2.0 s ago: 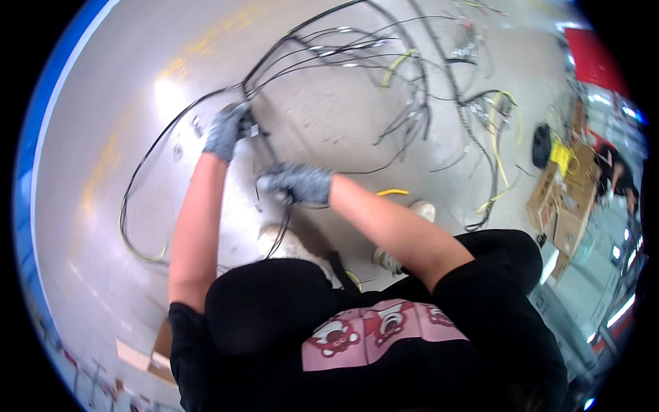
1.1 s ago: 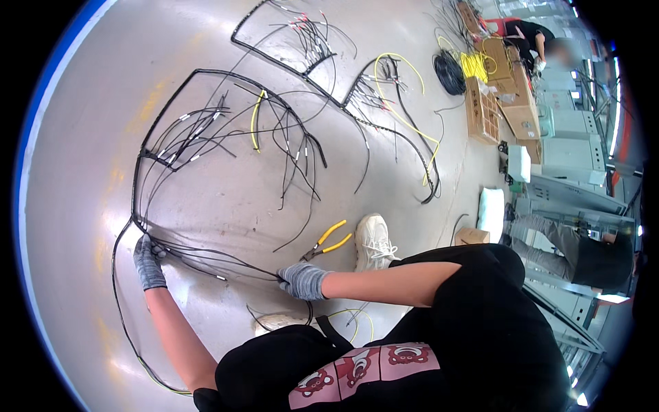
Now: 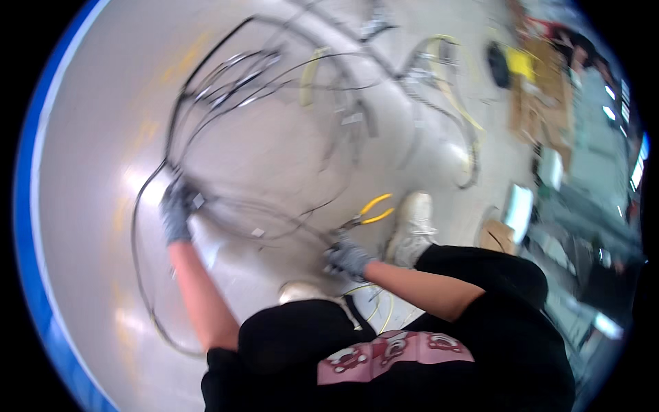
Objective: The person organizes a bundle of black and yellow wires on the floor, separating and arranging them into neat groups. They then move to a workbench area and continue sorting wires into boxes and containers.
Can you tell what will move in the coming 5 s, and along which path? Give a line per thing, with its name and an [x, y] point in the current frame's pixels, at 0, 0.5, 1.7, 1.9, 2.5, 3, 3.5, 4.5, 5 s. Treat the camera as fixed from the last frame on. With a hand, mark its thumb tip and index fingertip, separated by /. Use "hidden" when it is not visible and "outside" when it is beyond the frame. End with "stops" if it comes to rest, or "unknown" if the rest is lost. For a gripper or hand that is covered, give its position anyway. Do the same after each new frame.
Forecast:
black wire harness with white labels: [211, 108] [216, 163] [219, 171] [217, 178] [217, 188] [217, 201] [210, 195] [236, 207] [245, 179]
yellow-handled cutting pliers: [366, 214] [366, 214] [366, 214] [366, 214] [366, 221] [367, 218] [375, 219] [397, 244] [403, 245]
left hand: [180, 180]/[185, 179] [189, 174]/[194, 173] [190, 173]/[194, 177] [171, 162]/[175, 165] [169, 169]/[169, 165] [193, 224]/[187, 219] [329, 273]/[327, 268] [343, 240]/[339, 233] [348, 232]/[349, 217]
right hand: [327, 256]/[331, 234] [336, 232]/[339, 228] [260, 203]/[264, 204] [294, 211]/[296, 215] [376, 218]/[363, 197] [380, 215]/[367, 205] [374, 229]/[369, 222] [399, 254]/[392, 250] [394, 242]/[385, 240]

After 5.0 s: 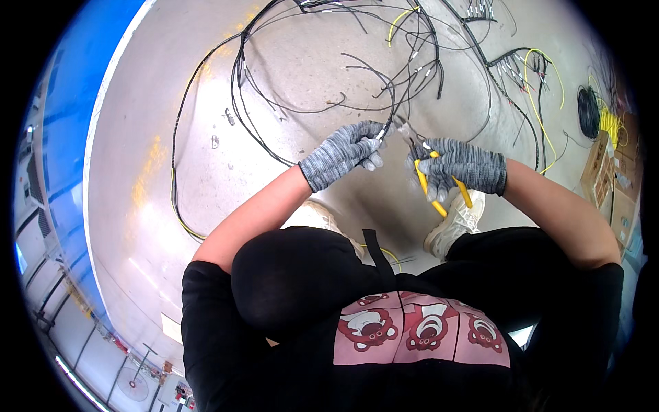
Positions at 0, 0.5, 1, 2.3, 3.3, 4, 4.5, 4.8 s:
black wire harness with white labels: [309, 67] [300, 60] [299, 49] [305, 45] [300, 27] [295, 23] [298, 21] [303, 19]
yellow-handled cutting pliers: [427, 165] [425, 144] [427, 170] [433, 175] [418, 144] [444, 147] stops
left hand: [380, 141]/[388, 136] [394, 166]/[398, 157] [396, 187]/[393, 186] [388, 150]/[393, 138] [397, 158]/[395, 166] [379, 196]/[387, 181] [251, 92]/[261, 86] [256, 90]/[266, 85]
right hand: [421, 164]/[414, 167] [415, 153]/[409, 144] [416, 183]/[418, 183] [423, 171]/[424, 188] [402, 147]/[409, 151] [431, 125]/[429, 123] [342, 17]/[345, 13] [345, 15]/[345, 9]

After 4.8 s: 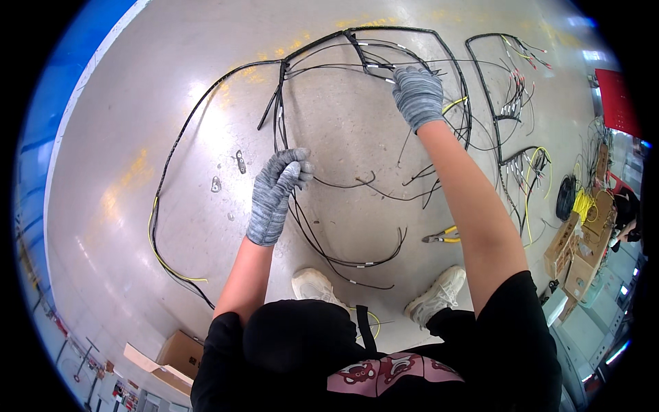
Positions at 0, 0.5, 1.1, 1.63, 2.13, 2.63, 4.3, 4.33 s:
black wire harness with white labels: [355, 74] [353, 74] [356, 74] [350, 82] [328, 109] [354, 82] [381, 84] [381, 84]
yellow-handled cutting pliers: [444, 236] [444, 236] [444, 236] [444, 236] [444, 236] [444, 236] [488, 223] [487, 224]
left hand: [298, 163]/[305, 154] [290, 161]/[297, 152] [279, 163]/[283, 154] [258, 153]/[258, 143] [305, 184]/[302, 168] [288, 189]/[288, 180] [578, 380]/[564, 379] [575, 381]/[562, 380]
right hand: [397, 84]/[399, 76] [396, 85]/[400, 80] [393, 91]/[396, 88] [402, 91]/[404, 75] [322, 185]/[320, 177] [317, 208]/[315, 199] [475, 237]/[488, 233] [475, 236]/[488, 234]

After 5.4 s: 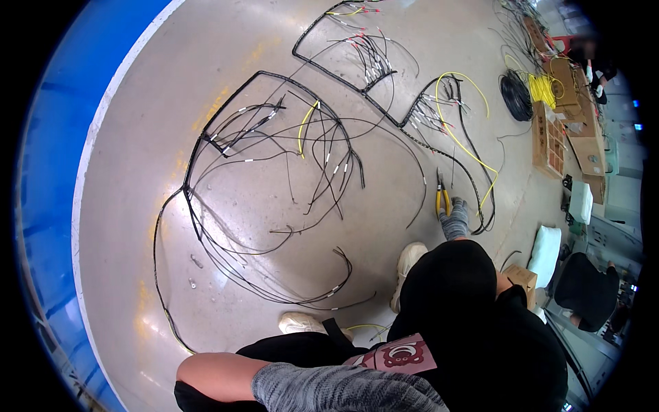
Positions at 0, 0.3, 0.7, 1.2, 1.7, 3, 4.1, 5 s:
black wire harness with white labels: [235, 160] [235, 160] [235, 160] [232, 163] [223, 168] [238, 170] [262, 185] [262, 192]
yellow-handled cutting pliers: [442, 196] [440, 197] [438, 212] stops
left hand: outside outside [330, 304]/[335, 288] [262, 250]/[261, 238] [85, 245]/[87, 238] [203, 201]/[204, 188] [229, 169]/[232, 169] [220, 173]/[225, 173]
right hand: [443, 210]/[454, 199] [443, 224]/[448, 215] [449, 270]/[443, 269] [483, 190]/[471, 182] outside [288, 115]/[288, 110] [266, 149]/[265, 144] [284, 128]/[284, 124]

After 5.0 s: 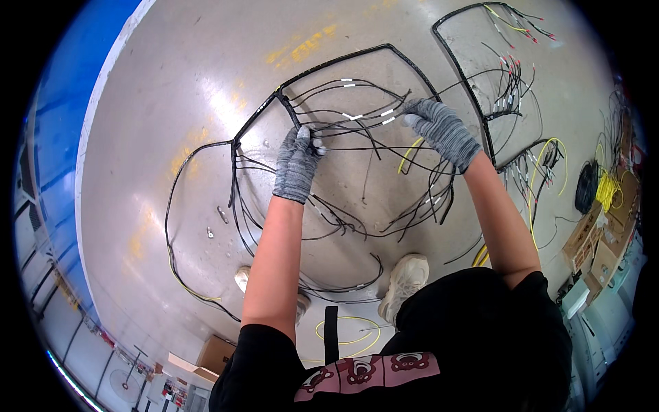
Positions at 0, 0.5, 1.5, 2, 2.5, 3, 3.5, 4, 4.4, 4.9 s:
left hand: [305, 128]/[309, 128] [307, 128]/[310, 126] [307, 130]/[309, 128] [303, 126]/[309, 127] [297, 122]/[309, 119] [303, 123]/[309, 113] [302, 135]/[307, 124] [303, 135]/[307, 124] [304, 133]/[307, 120] [310, 134]/[305, 116]
right hand: [407, 119]/[406, 112] [399, 117]/[395, 114] [379, 105]/[378, 107] [374, 104]/[369, 99] [402, 159]/[401, 147] [399, 96]/[395, 90] [357, 119]/[356, 115] [358, 113]/[357, 117] [358, 112]/[360, 110] [370, 140]/[368, 135]

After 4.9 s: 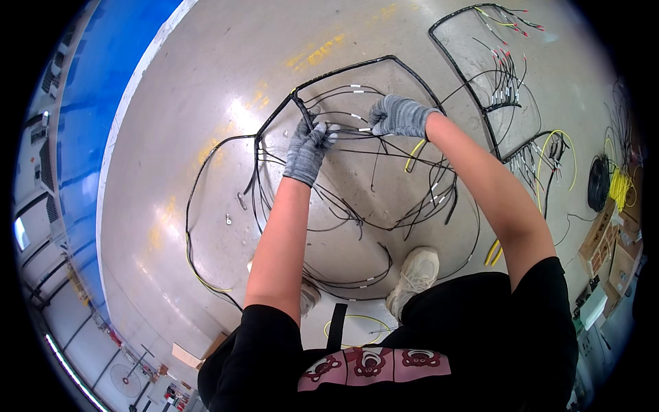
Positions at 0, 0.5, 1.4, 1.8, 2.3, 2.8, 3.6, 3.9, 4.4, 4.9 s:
black wire harness with white labels: [335, 139] [333, 144] [324, 147] [322, 139] [320, 139] [325, 140] stops
left hand: [323, 125]/[319, 111] [317, 120]/[311, 115] [291, 117]/[291, 110] [283, 121]/[289, 120] [308, 168]/[300, 140] [316, 174]/[313, 142] [313, 175]/[312, 143] stops
right hand: [376, 130]/[374, 127] [390, 155]/[391, 153] [493, 183]/[493, 183] [506, 121]/[505, 117] [506, 97]/[507, 93] [505, 83]/[503, 83] stops

